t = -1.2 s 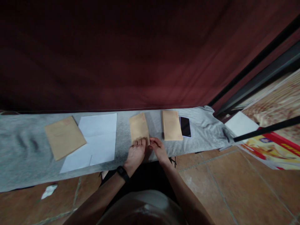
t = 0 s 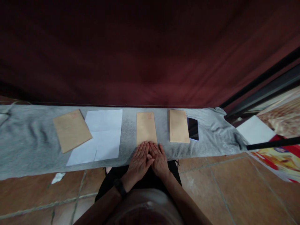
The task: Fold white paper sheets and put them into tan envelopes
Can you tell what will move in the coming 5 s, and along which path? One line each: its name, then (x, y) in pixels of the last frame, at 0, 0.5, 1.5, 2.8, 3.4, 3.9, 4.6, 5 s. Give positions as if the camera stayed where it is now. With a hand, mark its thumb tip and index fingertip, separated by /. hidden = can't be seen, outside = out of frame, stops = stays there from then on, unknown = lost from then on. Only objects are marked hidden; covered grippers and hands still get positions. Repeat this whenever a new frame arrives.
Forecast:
left hand: (152, 158)/(149, 145) (151, 159)/(144, 145) (149, 140)/(151, 131) (154, 142)/(155, 132) (146, 157)/(147, 144) (143, 162)/(143, 147) (144, 158)/(142, 145) (149, 157)/(149, 145)

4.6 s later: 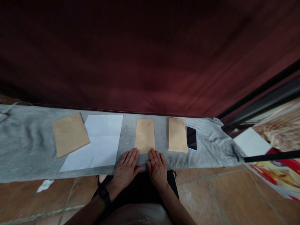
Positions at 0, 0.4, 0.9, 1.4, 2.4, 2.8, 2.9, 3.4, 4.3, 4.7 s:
left hand: (142, 167)/(140, 152) (147, 166)/(148, 152) (144, 165)/(146, 152) (137, 152)/(135, 145) (151, 152)/(149, 147) (152, 158)/(151, 155) (151, 158)/(150, 155) (142, 154)/(139, 147) (147, 145)/(148, 140) (156, 134)/(155, 125)
right hand: (149, 162)/(149, 152) (151, 162)/(149, 152) (149, 163)/(146, 152) (148, 163)/(145, 152) (159, 151)/(155, 147) (155, 152)/(152, 153) (157, 152)/(153, 152) (155, 154)/(155, 153) (155, 165)/(151, 155) (156, 165)/(151, 155)

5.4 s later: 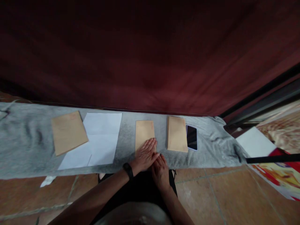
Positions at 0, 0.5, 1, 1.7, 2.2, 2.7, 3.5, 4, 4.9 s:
tan envelope: (145, 137) (144, 139) (145, 141) (145, 140) (146, 138) (158, 137) (177, 136) stops
left hand: (158, 155)/(157, 143) (153, 173)/(153, 154) (150, 177)/(151, 157) (143, 175)/(145, 157) (142, 161)/(144, 155) (141, 154)/(140, 149) (127, 159)/(128, 151) (123, 160)/(125, 152) (104, 168)/(114, 154)
right hand: (155, 166)/(150, 157) (153, 167)/(151, 157) (154, 167)/(153, 157) (155, 166)/(154, 157) (156, 156)/(156, 153) unknown

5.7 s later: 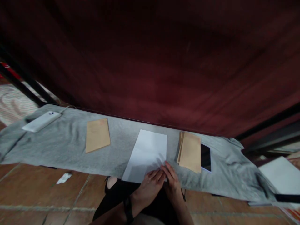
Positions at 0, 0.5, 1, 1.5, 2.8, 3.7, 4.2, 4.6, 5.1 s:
white paper sheet: (148, 156) (152, 157) (150, 159) (155, 151) (155, 148) (156, 149) (152, 149) (148, 155) (149, 157)
left hand: (160, 182)/(166, 175) (144, 165)/(146, 156) (141, 151)/(140, 151) (134, 160)/(136, 156) (145, 149)/(145, 145) (142, 149)/(140, 142) (139, 151)/(139, 150) (146, 168)/(148, 169) (141, 177)/(148, 165)
right hand: (167, 178)/(163, 168) (169, 181)/(159, 171) (169, 181)/(161, 171) (170, 165)/(168, 164) (155, 156)/(156, 148) (159, 157)/(166, 149) (160, 162)/(160, 149) (157, 172)/(150, 163) (160, 178)/(151, 165)

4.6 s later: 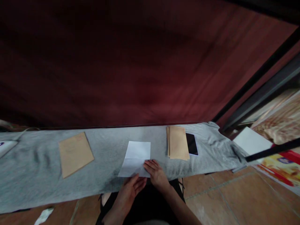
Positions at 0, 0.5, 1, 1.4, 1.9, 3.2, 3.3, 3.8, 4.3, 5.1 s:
white paper sheet: (136, 159) (138, 161) (138, 157) (139, 155) (139, 155) (141, 154) (141, 154) (141, 154) (138, 145) (142, 155)
left hand: (138, 173)/(141, 173) (136, 183)/(140, 168) (126, 169)/(129, 169) (127, 159)/(127, 162) (128, 159)/(128, 158) (136, 157)/(131, 149) (136, 157)/(131, 149) (138, 159)/(133, 149) unknown
right hand: (151, 173)/(142, 166) (155, 177)/(143, 168) (153, 168)/(148, 166) (152, 158)/(149, 159) (152, 157)/(152, 152) (150, 155)/(151, 146) (151, 154)/(151, 146) (151, 153)/(149, 153) (152, 148)/(146, 147) (146, 160)/(142, 151)

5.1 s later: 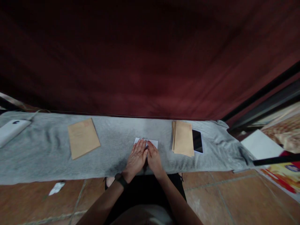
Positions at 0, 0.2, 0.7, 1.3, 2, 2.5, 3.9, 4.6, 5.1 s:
white paper sheet: (146, 146) (146, 147) (146, 148) (146, 147) (147, 148) (146, 148) (147, 152) (148, 153) (146, 155)
left hand: (146, 152)/(146, 142) (145, 153)/(145, 143) (140, 151)/(138, 141) (139, 152)/(137, 142) (145, 154)/(143, 144) (136, 149)/(135, 144) (132, 158)/(141, 154) (140, 167)/(146, 151) (137, 162)/(137, 152)
right hand: (150, 151)/(146, 142) (149, 152)/(148, 142) (153, 151)/(156, 142) (145, 154)/(148, 145) (153, 154)/(155, 145) (153, 154)/(155, 145) (162, 156)/(153, 149) (145, 160)/(143, 149) (153, 157)/(156, 147)

